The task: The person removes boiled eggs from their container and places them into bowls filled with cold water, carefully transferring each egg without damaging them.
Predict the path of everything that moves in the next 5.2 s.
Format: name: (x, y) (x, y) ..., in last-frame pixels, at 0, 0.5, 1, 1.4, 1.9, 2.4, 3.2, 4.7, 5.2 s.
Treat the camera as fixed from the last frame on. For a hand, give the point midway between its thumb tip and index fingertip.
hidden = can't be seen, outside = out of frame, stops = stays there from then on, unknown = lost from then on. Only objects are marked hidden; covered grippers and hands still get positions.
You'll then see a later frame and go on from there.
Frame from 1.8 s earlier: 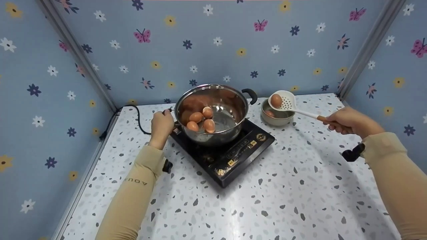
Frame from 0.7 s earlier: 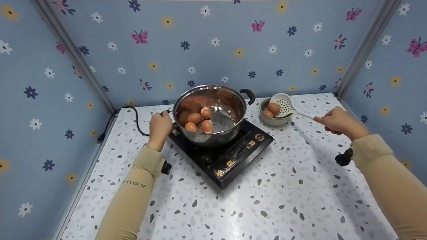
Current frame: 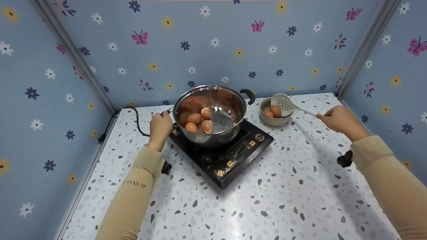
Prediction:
white slotted spoon with wooden handle: (298, 109) (300, 105) (301, 99) (300, 93) (298, 85) (291, 82) (263, 83) (240, 104) (236, 106)
right hand: (315, 117) (315, 114) (317, 109) (317, 105) (315, 101) (308, 97) (286, 97) (263, 109) (255, 109)

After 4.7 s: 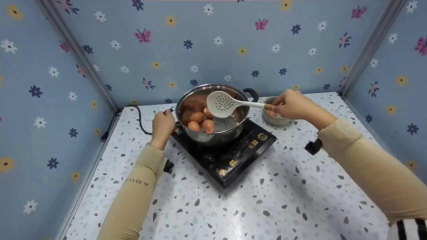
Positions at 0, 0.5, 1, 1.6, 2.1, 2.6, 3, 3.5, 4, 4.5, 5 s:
white slotted spoon with wooden handle: (243, 103) (239, 106) (236, 110) (232, 116) (235, 118) (231, 122) (229, 123) (229, 118) (238, 111) (245, 106) (255, 98)
brown egg: (208, 126) (208, 126) (206, 128) hidden hidden (199, 131) (197, 127) (199, 119) (207, 110) (214, 101) (227, 91)
right hand: (266, 108) (258, 108) (256, 110) (255, 110) (262, 109) (258, 111) (255, 112) (258, 113) (266, 110) (273, 107) (285, 101)

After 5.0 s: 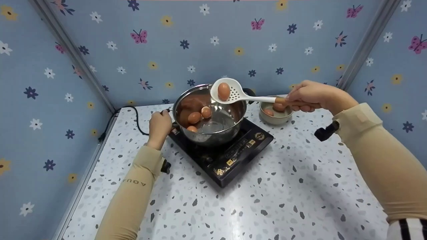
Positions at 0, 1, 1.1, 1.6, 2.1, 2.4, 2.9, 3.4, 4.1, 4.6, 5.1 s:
white slotted spoon with wooden handle: (252, 98) (274, 89) (276, 89) (289, 92) (295, 97) (297, 100) (297, 105) (298, 112) (297, 110) (296, 108) (297, 105)
brown egg: (223, 91) (246, 80) (250, 79) (263, 80) (270, 85) (274, 88) (275, 95) (273, 101) (271, 102) (267, 104) (266, 110)
right hand: (281, 100) (299, 94) (302, 94) (311, 98) (316, 102) (317, 106) (317, 113) (317, 119) (313, 119) (309, 118) (311, 114)

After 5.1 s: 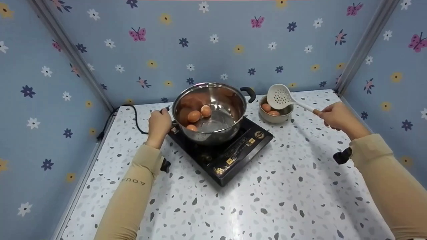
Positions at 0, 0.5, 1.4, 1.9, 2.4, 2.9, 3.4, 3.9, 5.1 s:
white slotted spoon with wooden handle: (297, 103) (297, 99) (287, 78) (268, 79) (250, 88) (242, 92) (238, 94) (235, 94) (232, 103)
right hand: (311, 113) (310, 110) (307, 92) (290, 92) (272, 99) (262, 99) (254, 103) (251, 102) (249, 107)

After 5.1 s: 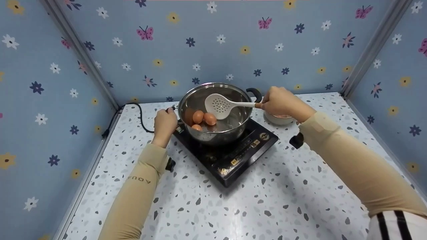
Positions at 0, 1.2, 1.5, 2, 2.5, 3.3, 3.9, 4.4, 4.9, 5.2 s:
white slotted spoon with wooden handle: (238, 104) (233, 115) (233, 115) (236, 117) (238, 116) (234, 120) (235, 114) (243, 104) (251, 102) (255, 100)
brown egg: (210, 119) (207, 130) hidden hidden hidden (208, 128) (207, 116) (216, 101) (223, 98) (228, 95)
right hand: (255, 108) (257, 108) (261, 107) (263, 107) (266, 104) (264, 107) (266, 111) (271, 106) (278, 105) (285, 104)

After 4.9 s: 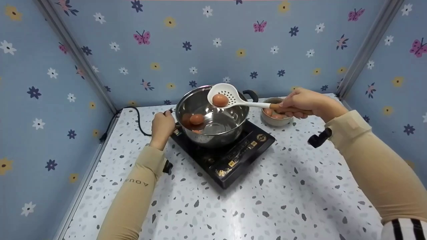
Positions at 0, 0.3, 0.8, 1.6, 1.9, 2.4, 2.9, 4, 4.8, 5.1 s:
white slotted spoon with wooden handle: (247, 103) (252, 102) (259, 97) (273, 94) (280, 93) (289, 97) (291, 105) (294, 115) (300, 115) (299, 113)
brown egg: (220, 100) (225, 98) (232, 93) (247, 87) (255, 85) (263, 87) (267, 95) (274, 104) (280, 108) (279, 109)
right hand: (274, 107) (281, 105) (288, 101) (299, 100) (305, 100) (311, 105) (311, 114) (308, 127) (311, 127) (311, 125)

